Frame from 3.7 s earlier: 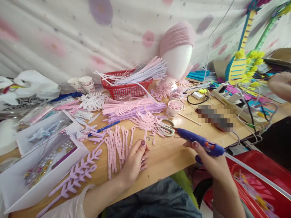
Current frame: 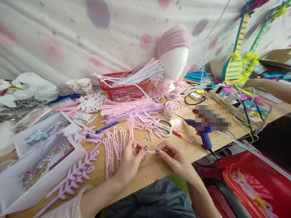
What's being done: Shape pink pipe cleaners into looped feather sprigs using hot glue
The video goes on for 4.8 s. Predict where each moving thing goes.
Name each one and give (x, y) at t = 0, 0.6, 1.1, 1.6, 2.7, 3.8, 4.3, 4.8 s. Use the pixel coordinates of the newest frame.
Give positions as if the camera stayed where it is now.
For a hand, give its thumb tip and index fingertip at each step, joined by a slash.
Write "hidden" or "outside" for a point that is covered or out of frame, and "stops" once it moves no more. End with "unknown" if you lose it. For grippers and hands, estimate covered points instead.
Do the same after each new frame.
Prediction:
pink pipe cleaner feather sprig: (131, 125) (136, 123) (144, 126) (147, 125) (150, 127) stops
short pink pipe cleaner piece: (152, 151) (154, 146) (147, 134) stops
left hand: (147, 145)/(138, 149) (140, 140)/(142, 148) (143, 142)/(146, 153) (144, 142)/(148, 154) (145, 143)/(148, 156) stops
right hand: (158, 150)/(158, 154) (161, 145)/(161, 148) (153, 134)/(153, 136) (153, 132)/(153, 134) (155, 136)/(155, 135) (153, 135)/(152, 137) (156, 133)/(154, 132) (156, 134)/(155, 135)

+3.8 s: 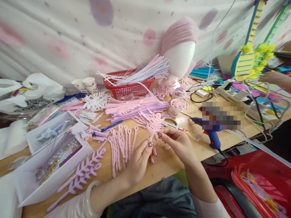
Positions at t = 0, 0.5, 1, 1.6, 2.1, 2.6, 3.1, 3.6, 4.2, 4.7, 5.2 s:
pink pipe cleaner feather sprig: (155, 125) (156, 125) (156, 125) (156, 125) (155, 125) (154, 125) (153, 124) (144, 120) (149, 121) (152, 123) (152, 123)
left hand: (152, 142)/(155, 155) (152, 143)/(154, 155) (151, 143)/(154, 155) (151, 143)/(155, 155) (152, 143)/(155, 155) (152, 143)/(154, 155) (151, 141)/(153, 153) (148, 138)/(152, 143) (150, 141)/(154, 143) (152, 142)/(156, 146) (153, 142)/(157, 144)
right hand: (159, 133)/(158, 136) (162, 132)/(160, 130) (162, 133)/(161, 133) (160, 134)/(159, 135) (161, 132)/(160, 131) (162, 133)/(159, 132) (166, 134)/(164, 134) (216, 143)/(229, 151) (187, 150)/(196, 147) (158, 130)/(156, 129) (157, 131)/(156, 132)

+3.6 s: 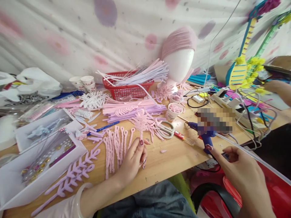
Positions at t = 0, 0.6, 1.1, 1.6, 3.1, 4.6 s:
blue hot glue gun: (204, 133) (204, 133) (204, 133) (204, 133) (204, 134) (171, 151)
pink pipe cleaner feather sprig: (141, 122) (147, 123) stops
right hand: (209, 148)/(222, 156) (182, 154)/(191, 151) (154, 133)/(152, 132) (154, 133)/(153, 134) (205, 142)/(216, 142) (167, 153)/(169, 159)

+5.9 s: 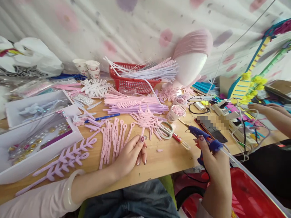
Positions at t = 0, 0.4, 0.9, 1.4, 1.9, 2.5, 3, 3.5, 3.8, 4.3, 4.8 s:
pink pipe cleaner feather sprig: (145, 121) (140, 118) (140, 118) (148, 121) (148, 121) (150, 122) (144, 119) (145, 119) (143, 118) (143, 118) (144, 120)
short pink pipe cleaner piece: (160, 150) (160, 150) (161, 151) (150, 144) (150, 144) (151, 144) (150, 143) (153, 145) (152, 147) stops
left hand: (145, 137)/(144, 149) (143, 136)/(143, 145) (143, 136)/(143, 145) (149, 142)/(149, 148) stops

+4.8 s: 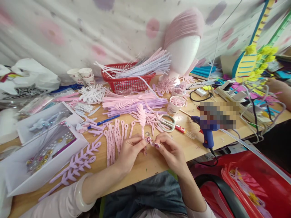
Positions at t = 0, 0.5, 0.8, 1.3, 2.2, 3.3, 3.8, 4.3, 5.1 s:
pink pipe cleaner feather sprig: (142, 117) (147, 119) (146, 119) (142, 118) (138, 117) (152, 120) (154, 121) stops
short pink pipe cleaner piece: (152, 143) (155, 148) (155, 146) (156, 141) (155, 140) (155, 128) stops
left hand: (150, 139)/(149, 148) (152, 143)/(150, 153) (152, 143)/(149, 154) (151, 140)/(150, 147) (150, 137)/(150, 142) (153, 139)/(153, 149) (153, 140)/(154, 152) (152, 139)/(157, 143) (154, 140)/(155, 153)
right hand: (156, 144)/(155, 146) (158, 145)/(157, 151) (160, 143)/(158, 148) (163, 139)/(158, 143) (162, 139)/(162, 143) (163, 130)/(162, 131) (161, 128)/(159, 129) (163, 130)/(163, 130) (161, 129)/(158, 131)

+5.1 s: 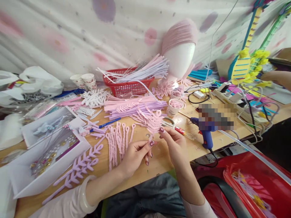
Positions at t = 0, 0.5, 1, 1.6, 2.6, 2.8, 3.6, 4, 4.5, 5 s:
left hand: (154, 141)/(155, 154) (154, 142)/(157, 152) (153, 141)/(154, 153) (154, 142)/(158, 145) stops
right hand: (161, 130)/(158, 132) (161, 130)/(158, 132) (159, 134)/(157, 134) stops

